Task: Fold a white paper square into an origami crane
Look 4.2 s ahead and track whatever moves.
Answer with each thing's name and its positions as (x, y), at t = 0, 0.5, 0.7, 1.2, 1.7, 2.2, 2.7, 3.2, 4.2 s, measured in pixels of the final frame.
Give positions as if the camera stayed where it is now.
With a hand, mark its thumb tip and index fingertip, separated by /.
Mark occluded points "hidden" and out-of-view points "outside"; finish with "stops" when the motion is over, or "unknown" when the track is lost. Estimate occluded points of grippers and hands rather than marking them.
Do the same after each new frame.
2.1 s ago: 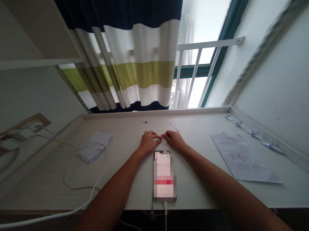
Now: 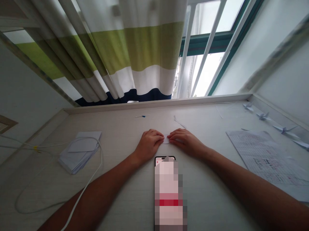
left hand: (163, 140)/(166, 140) (165, 142)/(166, 140) (165, 143)/(166, 140) (164, 140)/(167, 141) (163, 141)/(165, 139) (163, 141)/(166, 134) (162, 139)/(165, 137) (163, 140)/(165, 136) (164, 141)/(167, 138)
right hand: (170, 141)/(168, 142) (170, 144)/(168, 143) (171, 142)/(169, 143) (170, 138)/(169, 141) (168, 137)/(168, 139) (170, 134)/(168, 133) (169, 136)/(168, 138) (169, 136)/(168, 138) (167, 135)/(168, 137)

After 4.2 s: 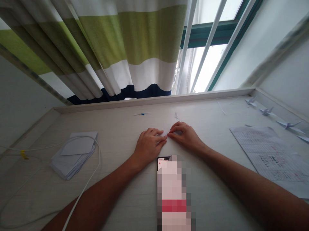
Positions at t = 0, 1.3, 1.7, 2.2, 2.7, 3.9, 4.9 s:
left hand: (165, 140)/(168, 137) (165, 141)/(168, 138) (165, 141)/(169, 139) (166, 141)/(167, 139) (165, 142)/(164, 136) (166, 142)/(165, 133) (171, 142)/(165, 131)

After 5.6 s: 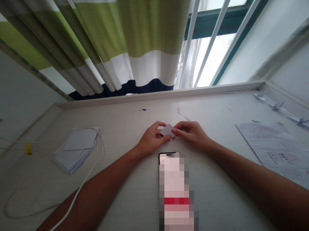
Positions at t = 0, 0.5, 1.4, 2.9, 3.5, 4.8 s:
right hand: (171, 130)/(172, 133) (169, 134)/(169, 135) (167, 132)/(171, 136) (173, 127)/(171, 127) (175, 127)/(174, 129) (172, 131)/(169, 126)

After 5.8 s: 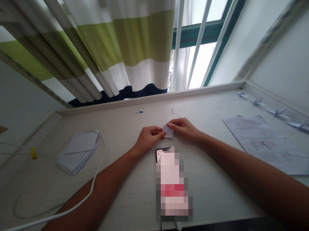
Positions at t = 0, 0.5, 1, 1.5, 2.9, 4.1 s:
small folded white paper: (168, 132) (168, 133) (165, 126) (165, 130) (165, 130) (165, 127)
left hand: (168, 132)/(165, 131) (169, 134)/(164, 133) (165, 129)/(163, 130) (165, 128)/(164, 130) (164, 128)/(163, 132) (169, 132)/(170, 136)
right hand: (167, 124)/(165, 130) (165, 127)/(165, 132) (166, 127)/(167, 131) (166, 132)/(168, 135) (163, 131)/(168, 134) (164, 128)/(168, 132)

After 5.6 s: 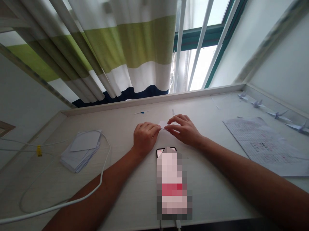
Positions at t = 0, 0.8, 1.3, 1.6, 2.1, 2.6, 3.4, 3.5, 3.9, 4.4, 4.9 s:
small folded white paper: (163, 126) (165, 131) (166, 131) (167, 129) stops
left hand: (159, 128)/(161, 128) (164, 135)/(163, 137) (165, 135)/(166, 136) (164, 135)/(167, 133) (165, 135)/(167, 135) (164, 135)/(169, 132) (164, 135)/(168, 135) (164, 135)/(168, 133) stops
right hand: (167, 129)/(165, 129) (170, 134)/(167, 135) (172, 135)/(169, 133) (171, 132)/(168, 130) (170, 128)/(170, 129) stops

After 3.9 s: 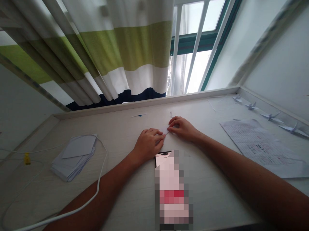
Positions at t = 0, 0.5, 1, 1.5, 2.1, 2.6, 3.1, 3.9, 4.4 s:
right hand: (167, 128)/(169, 130) (168, 128)/(169, 130) (168, 128)/(169, 130) (169, 122)/(171, 124) (166, 128)/(167, 129) (167, 128)/(168, 129) (167, 127)/(168, 129) (174, 124)/(170, 124) (167, 129)/(164, 125)

